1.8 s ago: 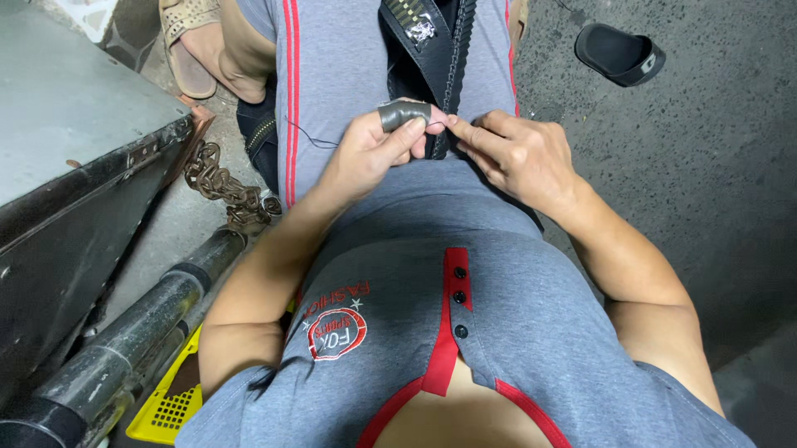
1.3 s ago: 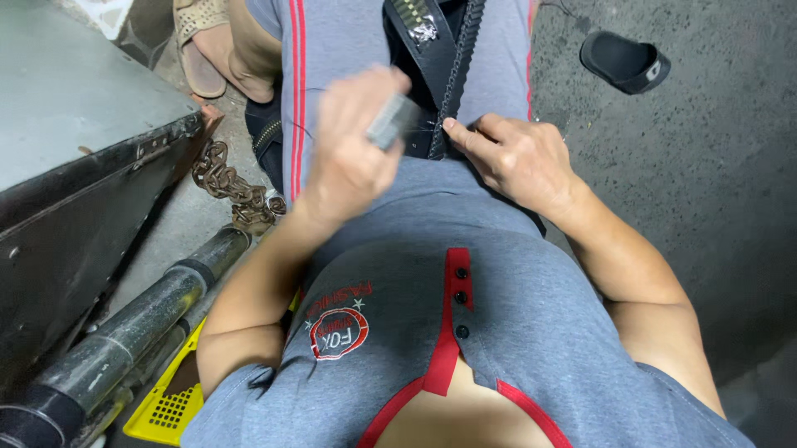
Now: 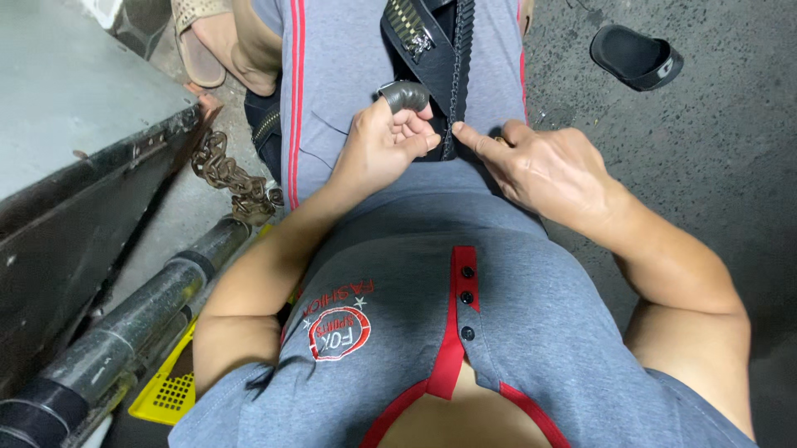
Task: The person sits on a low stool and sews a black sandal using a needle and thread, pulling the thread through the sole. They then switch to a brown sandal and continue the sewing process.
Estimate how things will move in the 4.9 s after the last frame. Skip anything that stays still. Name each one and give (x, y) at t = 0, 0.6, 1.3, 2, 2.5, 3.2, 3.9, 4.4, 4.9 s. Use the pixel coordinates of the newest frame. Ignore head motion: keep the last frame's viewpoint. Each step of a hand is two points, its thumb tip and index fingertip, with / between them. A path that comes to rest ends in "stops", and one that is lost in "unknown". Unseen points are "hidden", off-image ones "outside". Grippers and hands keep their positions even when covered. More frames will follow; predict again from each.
wooden-handled stitching awl: (494, 133) (497, 153) (474, 150) (464, 149) (519, 143) (573, 137) (460, 139) (498, 131) (482, 135)
black sewing thread: (319, 154) (327, 168) (333, 157) (330, 151) (461, 137) (506, 112) (447, 137) (504, 87) (496, 81)
left hand: (431, 139)/(428, 116) (421, 149)/(406, 149) (437, 149)/(439, 154) (433, 146)/(433, 139) (424, 147)/(427, 140) (414, 129)/(423, 116) (427, 141)/(407, 150) (413, 125)/(424, 144) (373, 72)/(381, 97)
right hand: (488, 156)/(456, 131) (466, 159)/(468, 145) (468, 159)/(462, 141) (470, 157)/(467, 149) (486, 142)/(473, 132) (580, 69)/(574, 66) (461, 128)/(454, 131) (463, 146)/(463, 144) (441, 142)/(452, 147)

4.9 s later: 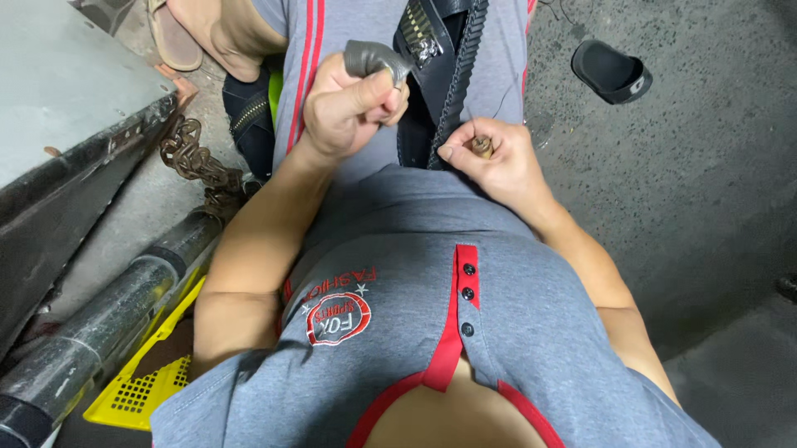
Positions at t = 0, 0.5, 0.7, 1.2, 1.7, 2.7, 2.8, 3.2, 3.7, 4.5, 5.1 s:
wooden-handled stitching awl: (482, 146) (504, 154) hidden hidden hidden (464, 150) (460, 149) (458, 148) (460, 142) (476, 144) (482, 143)
black sewing thread: (504, 97) (400, 140) (427, 147) (319, 121) (321, 123) (316, 147) (313, 150) (324, 143) (317, 137) stops
left hand: (388, 81)/(391, 105) (337, 75)/(346, 103) (398, 136)/(382, 100) (441, 177)/(432, 119) (447, 172)/(423, 136) (425, 174)/(408, 177) (429, 180)/(411, 178) (429, 185)/(436, 178) (419, 175)/(405, 186) (446, 157)/(445, 159) (431, 141)/(412, 151)
right hand: (440, 150)/(452, 156) (502, 166)/(500, 125) (479, 167)/(463, 133) (488, 168)/(464, 131) (480, 151)/(466, 129) (466, 168)/(460, 161) (465, 170)/(454, 162) (450, 177)/(443, 167) (468, 148)/(461, 147) (472, 154)/(457, 142) (475, 153)/(457, 140)

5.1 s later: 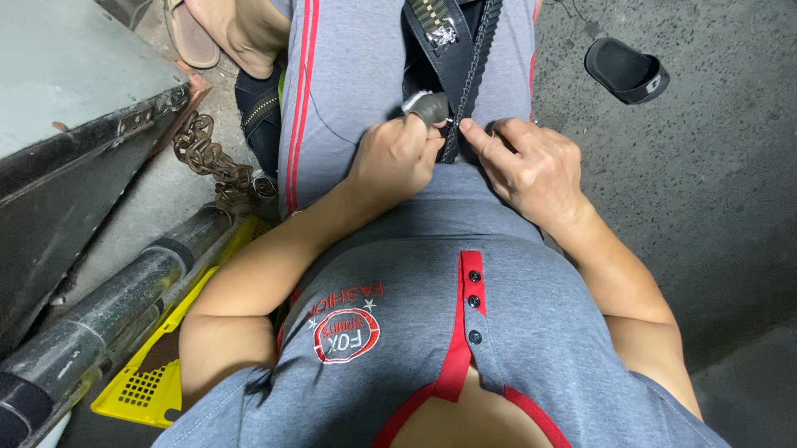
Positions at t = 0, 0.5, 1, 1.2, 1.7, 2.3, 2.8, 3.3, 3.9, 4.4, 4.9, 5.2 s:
black cross-strap sandal: (450, 67) (449, 68) (448, 68) (449, 66) (450, 64) (449, 71) (435, 62) (414, 48) (405, 35) (410, 45) (418, 47) (409, 53)
wooden-handled stitching awl: (491, 132) (495, 130) (502, 159) (503, 164) (491, 146) (471, 152) (513, 144) (462, 107) (439, 127) (419, 145) (421, 147) hidden
black sewing thread: (326, 124) (329, 129) (326, 127) (325, 128) (325, 131) (325, 133) (486, 109) (331, 126) (303, 105) (291, 113) (295, 111) (300, 119)
left hand: (439, 132)/(420, 142) (444, 128)/(423, 143) (444, 125)/(439, 109) (440, 116)/(441, 108) (426, 118)/(412, 129) (444, 134)/(440, 122) (435, 139)/(435, 125) (173, 76)/(95, 42) (407, 148)/(376, 114) (388, 152)/(349, 152) (400, 152)/(360, 153) (403, 148)/(359, 154)
right hand: (483, 143)/(465, 129) (489, 148)/(463, 126) (532, 183)/(508, 145) (511, 173)/(495, 153) (475, 151)/(469, 121) (467, 156)/(460, 169) (524, 120)/(528, 106) (419, 124)/(434, 89) (445, 137)/(428, 88) (423, 148)/(399, 115) (429, 149)/(405, 120) (435, 151)/(408, 117)

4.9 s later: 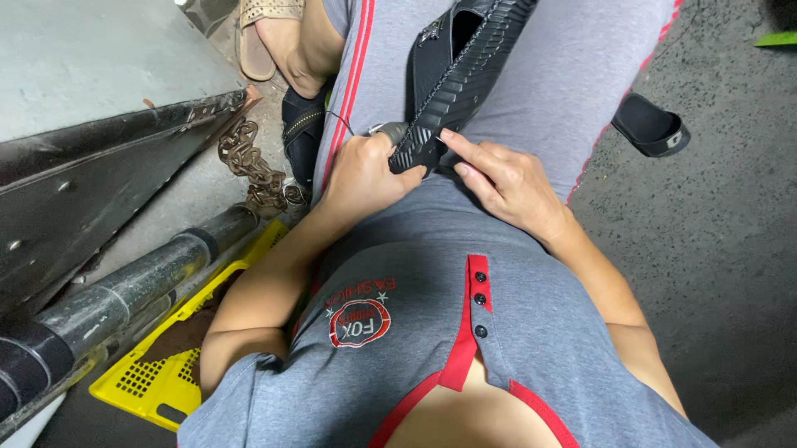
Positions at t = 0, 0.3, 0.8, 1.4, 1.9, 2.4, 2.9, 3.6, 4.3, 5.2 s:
wooden-handled stitching awl: (451, 162) hidden hidden hidden hidden hidden hidden hidden hidden (471, 157)
black sewing thread: (341, 119) (345, 127) (346, 134) (346, 140) (350, 142) (349, 139) (348, 144) (349, 142) (412, 154) (341, 150)
left hand: (430, 167)/(393, 164) (433, 162)/(392, 163) (443, 171)/(405, 166) (445, 168)/(405, 172) (449, 170)/(410, 175) (449, 168)/(411, 175) (451, 175)/(411, 178) (451, 168)/(412, 175) (387, 168)/(374, 180) (436, 150)/(428, 148)
right hand: (458, 164)/(440, 136) (463, 167)/(443, 133) (484, 167)/(455, 135) (461, 163)/(449, 136) (455, 158)/(445, 133) (455, 156)/(448, 135) (474, 168)/(452, 142) (446, 152)/(442, 133) (465, 162)/(456, 145) (487, 164)/(470, 143)

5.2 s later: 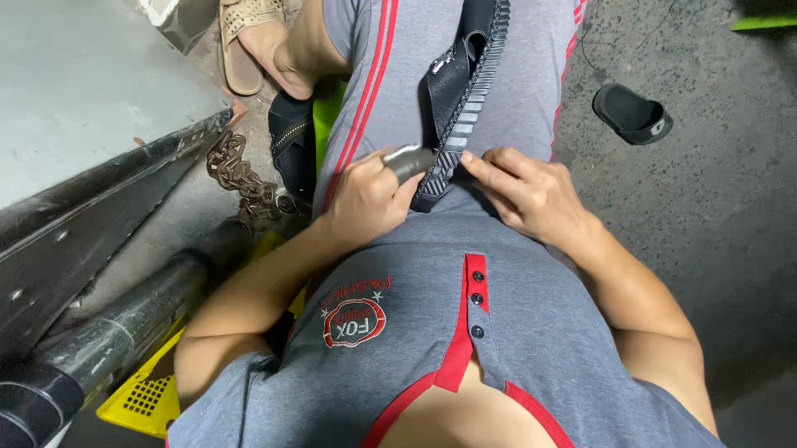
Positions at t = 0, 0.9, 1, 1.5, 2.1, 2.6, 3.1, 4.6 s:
black cross-strap sandal: (462, 97) (455, 95) (456, 94) (453, 97) (454, 97) (450, 98) (452, 98) (448, 104)
wooden-handled stitching awl: (466, 172) (451, 158) (451, 156) (451, 157) (454, 158) (451, 158) (458, 157) (520, 196)
black sewing thread: (339, 173) (416, 147) (418, 147) (420, 152) (418, 148) (412, 151) (418, 148) hidden
left hand: (431, 168)/(423, 166) (406, 149)/(404, 148) (409, 150)/(407, 149) (407, 157)/(407, 156) (413, 158)/(415, 153) (406, 167)/(395, 134) (411, 156)/(413, 143) (449, 190)/(432, 131)
right hand: (482, 177)/(464, 158) (468, 171)/(455, 162) (467, 171)/(456, 162) (468, 172)/(452, 162) (470, 173)/(454, 164) (466, 172)/(453, 161) (466, 170)/(454, 162) (509, 206)/(495, 182)

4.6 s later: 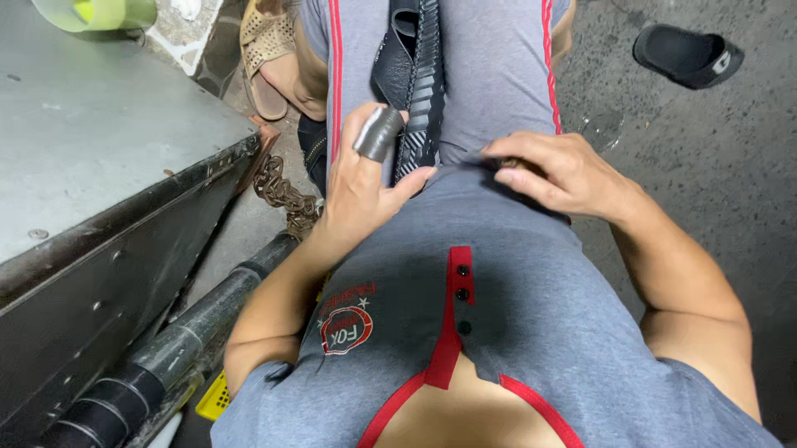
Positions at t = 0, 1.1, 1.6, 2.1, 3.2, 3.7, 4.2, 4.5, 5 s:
black cross-strap sandal: (411, 85) (415, 67) (412, 65) (404, 87) (447, 61) (425, 64) (467, 71) outside (253, 141)
black cross-strap sandal: (313, 149) (313, 149) (313, 149) (313, 149) (313, 149) (333, 147) (324, 191) (308, 211) (283, 237)
wooden-handled stitching awl: (513, 164) (490, 147) (441, 128) (759, 191) (488, 115) (485, 125) (558, 104) (597, 74) (385, 191)
left hand: (433, 170)/(400, 115) (432, 132)/(423, 123) (433, 148)/(405, 83) (412, 146)/(387, 90) (447, 169)/(426, 95) (329, 166)/(315, 162) (301, 202)/(294, 188) (262, 233)/(254, 203) (241, 173)/(181, 158)
right hand: (503, 176)/(485, 154) (475, 152)/(473, 134) (418, 145)/(407, 109) outside/(791, 199) (453, 139)/(485, 55) (448, 127)/(458, 83) (512, 127)/(538, 59) (532, 112)/(600, 11) (362, 216)/(355, 167)

